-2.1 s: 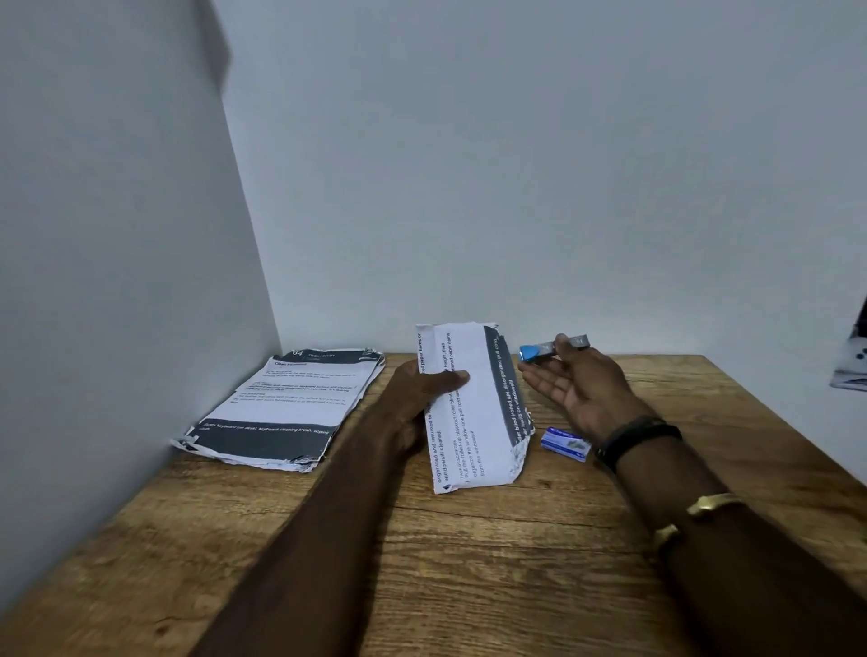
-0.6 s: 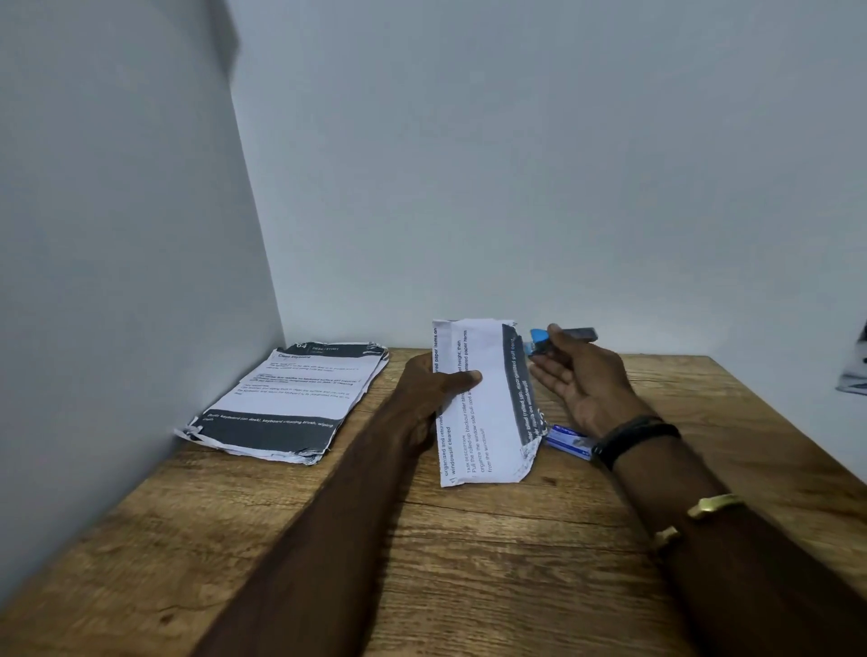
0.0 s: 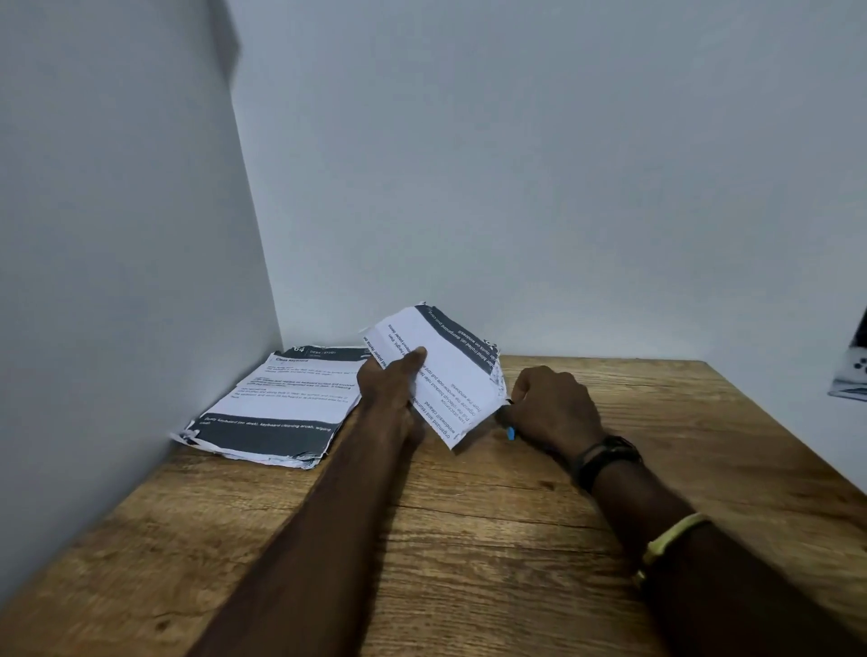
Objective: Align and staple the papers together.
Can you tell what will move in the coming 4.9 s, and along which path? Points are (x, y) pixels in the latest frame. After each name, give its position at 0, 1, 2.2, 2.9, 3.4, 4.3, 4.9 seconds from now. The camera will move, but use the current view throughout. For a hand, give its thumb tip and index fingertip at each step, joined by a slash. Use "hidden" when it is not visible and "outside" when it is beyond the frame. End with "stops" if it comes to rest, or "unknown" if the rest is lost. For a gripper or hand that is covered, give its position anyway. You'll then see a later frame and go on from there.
folded printed papers with dark band: (439, 373) (555, 342) (619, 375) (646, 381) stops
printed papers headed 64 Clean Keyboard: (284, 404) (284, 404) (284, 404) (284, 404) (284, 404) (273, 399) (296, 368)
left hand: (432, 357)/(418, 350) (522, 354)/(483, 309) (623, 381)/(587, 368) (463, 329)/(450, 338) (350, 363)/(341, 370) (316, 370)/(317, 358) (316, 349)/(321, 344)
right hand: (504, 415)/(517, 407) (635, 353)/(625, 343) (662, 386)/(671, 380) (484, 334)/(474, 327) (362, 373)/(362, 391) (347, 379)/(345, 386) (350, 373)/(347, 358)

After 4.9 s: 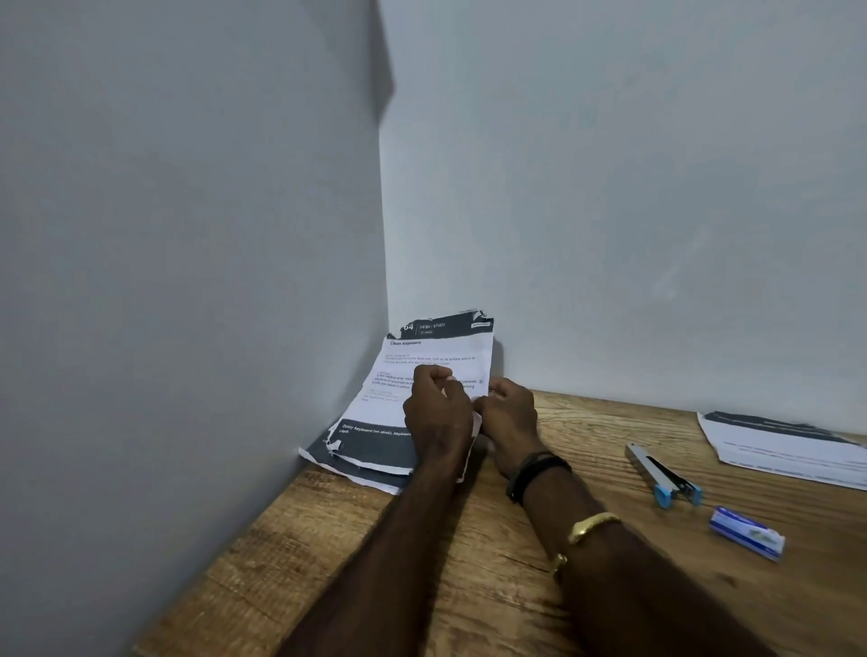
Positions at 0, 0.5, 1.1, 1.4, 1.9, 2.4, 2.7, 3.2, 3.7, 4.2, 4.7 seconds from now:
printed papers headed 64 Clean Keyboard: (412, 393) (476, 389) (601, 406) (620, 422) (622, 461) (640, 390) (631, 386) (606, 411) (587, 410) (592, 443) (605, 461)
silver and blue stapler: (662, 477) (662, 477) (662, 477) (662, 477) (662, 477) (662, 477) (662, 477) (662, 477) (663, 466) (733, 427) (663, 381)
left hand: (446, 379)/(450, 374) (461, 352)/(465, 355) (535, 388)/(542, 368) (560, 405)/(561, 393) (562, 423)/(563, 404) (564, 353)/(563, 358) (563, 373)/(560, 381) (570, 429)/(568, 382) (548, 429)/(549, 383) (546, 429)/(561, 403) (570, 433)/(590, 422)
right hand: (471, 406)/(468, 390) (534, 406)/(535, 387) (678, 418)/(679, 390) (703, 426)/(709, 387) (713, 438)/(698, 411) (751, 362)/(746, 366) (747, 393)/(728, 406) (730, 421)/(717, 403) (661, 487)/(694, 488) (734, 424)/(731, 441) (652, 402)/(647, 399)

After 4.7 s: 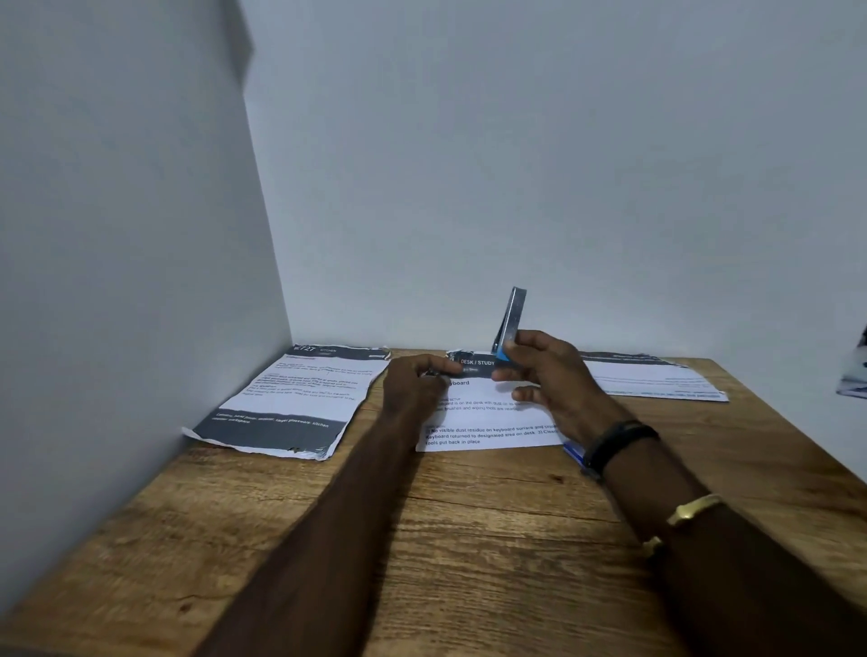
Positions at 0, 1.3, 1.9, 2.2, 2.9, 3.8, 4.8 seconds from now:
printed papers headed 64 Clean Keyboard: (485, 404) (497, 415) (451, 350) (441, 344) (465, 353) (596, 337) (628, 376)
silver and blue stapler: (509, 325) (491, 323) (477, 370) (479, 423) (486, 422) stops
small blue staple box: (576, 454) (585, 491) (597, 491) stops
left hand: (445, 382)/(460, 369) (466, 375)/(474, 372) (424, 369)/(408, 333) (408, 369)/(392, 337) (431, 368)/(416, 352) (559, 372)/(530, 347) (595, 391)/(582, 390)
right hand: (505, 345)/(502, 343) (492, 343)/(493, 337) (491, 394)/(492, 384) (501, 436)/(497, 424) (510, 354)/(512, 336) (621, 370)/(634, 345) (668, 396)/(674, 399)

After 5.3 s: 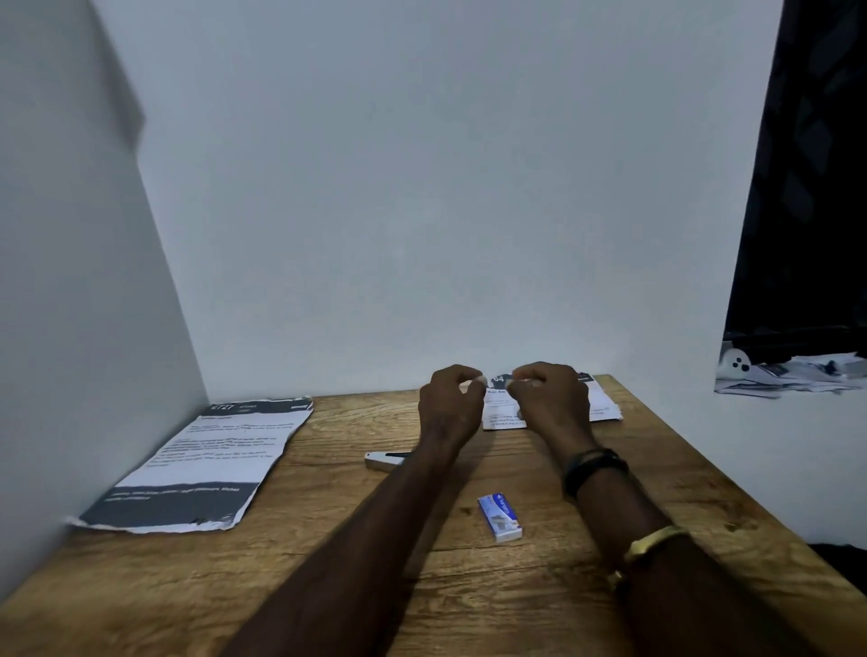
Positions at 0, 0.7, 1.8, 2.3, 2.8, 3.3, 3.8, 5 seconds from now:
printed papers headed 727 Kitchen: (203, 461) (203, 461) (190, 471) (244, 443) (341, 415) (418, 412) (423, 445) (405, 376)
left hand: (478, 377)/(481, 378) (318, 394)/(312, 404) (247, 418)/(260, 425) (228, 386)/(245, 387) (316, 396)/(318, 380) (349, 405)/(352, 389) (347, 403)/(355, 385) (334, 364)/(323, 371)
right hand: (512, 384)/(509, 380) (324, 401)/(320, 411) (268, 425)/(282, 428) (318, 425)/(297, 407) (402, 398)/(385, 377) (459, 392)/(457, 378) (472, 396)/(466, 384) (454, 366)/(454, 383)

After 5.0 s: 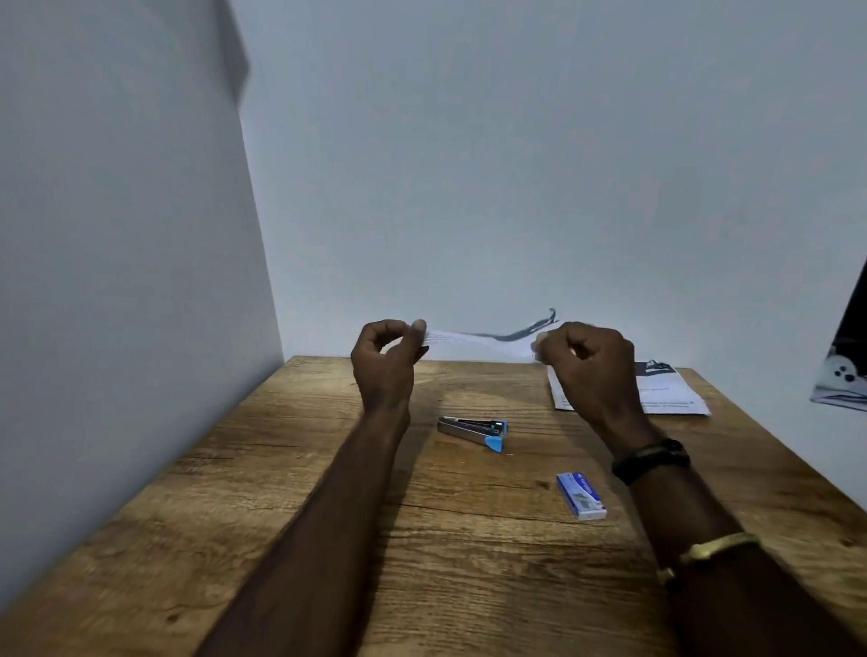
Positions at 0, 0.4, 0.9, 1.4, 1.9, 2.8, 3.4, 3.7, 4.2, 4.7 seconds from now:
printed papers headed 727 Kitchen: (488, 344) (486, 345) (482, 372) (477, 373) (477, 394) (478, 396) (480, 401) (481, 398) (453, 374) (461, 366)
silver and blue stapler: (473, 432) (473, 432) (473, 432) (470, 433) (484, 354) (478, 319) (482, 321) (490, 305) (475, 434) (472, 444)
left hand: (419, 325)/(407, 331) (442, 369)/(438, 342) (437, 387)/(439, 353) (441, 384)/(442, 358) (445, 393)/(449, 361) (449, 393)/(457, 365) (452, 391)/(461, 368) (453, 392)/(458, 369) (420, 377)/(414, 356) (425, 381)/(417, 359)
right hand: (544, 338)/(541, 356) (532, 360)/(544, 390) (518, 401)/(517, 406) (478, 442)/(479, 423) (488, 364)/(478, 359) (475, 329)/(473, 322) (479, 333)/(478, 328) (481, 317)/(485, 311) (491, 443)/(487, 434) (502, 383)/(510, 371)

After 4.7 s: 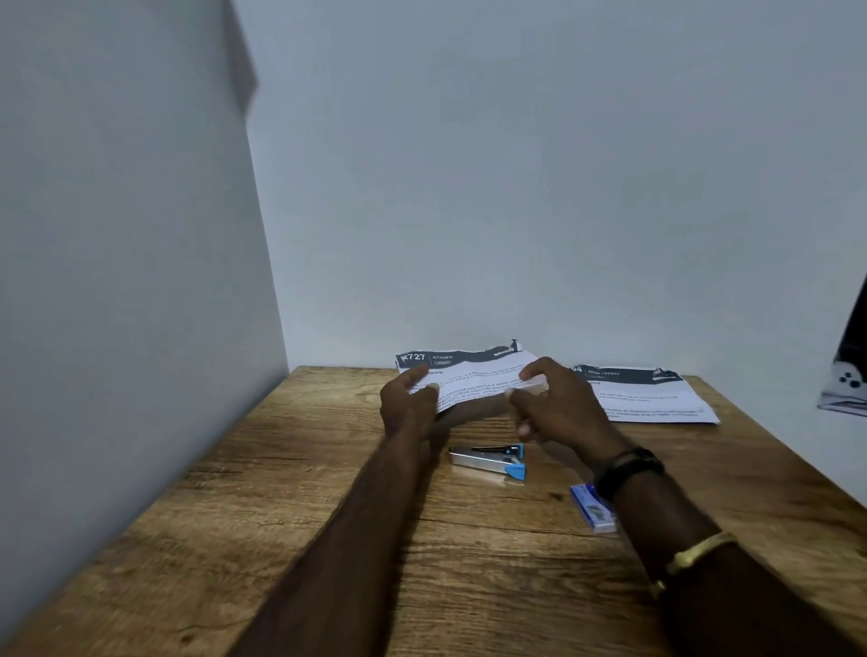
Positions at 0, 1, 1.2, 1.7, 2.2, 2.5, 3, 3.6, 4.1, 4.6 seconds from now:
printed papers headed 727 Kitchen: (471, 377) (606, 363) (622, 375) (626, 389) (621, 390) (638, 395) stops
silver and blue stapler: (489, 462) (489, 462) (489, 462) (489, 462) (489, 462) (489, 462) (492, 448) (494, 432) (495, 437) (498, 442)
small blue staple box: (593, 507) (593, 507) (593, 507) (593, 507) (593, 507) (593, 507) (593, 507) (552, 459) (538, 449) (537, 452)
left hand: (433, 391)/(425, 369) (585, 395)/(542, 364) (595, 403)/(558, 371) (581, 414)/(577, 400) (585, 398)/(573, 383) (582, 387)/(578, 394) (545, 464)/(552, 436) (499, 441)/(472, 425) (506, 425)/(468, 412) (506, 427)/(467, 417)
right hand: (513, 393)/(520, 381) (642, 400)/(646, 373) (659, 410)/(659, 385) (676, 418)/(664, 421) (640, 398)/(639, 384) (604, 390)/(596, 393) (565, 479)/(586, 459) (542, 443)/(548, 431) (530, 426)/(535, 414) (528, 429)/(536, 419)

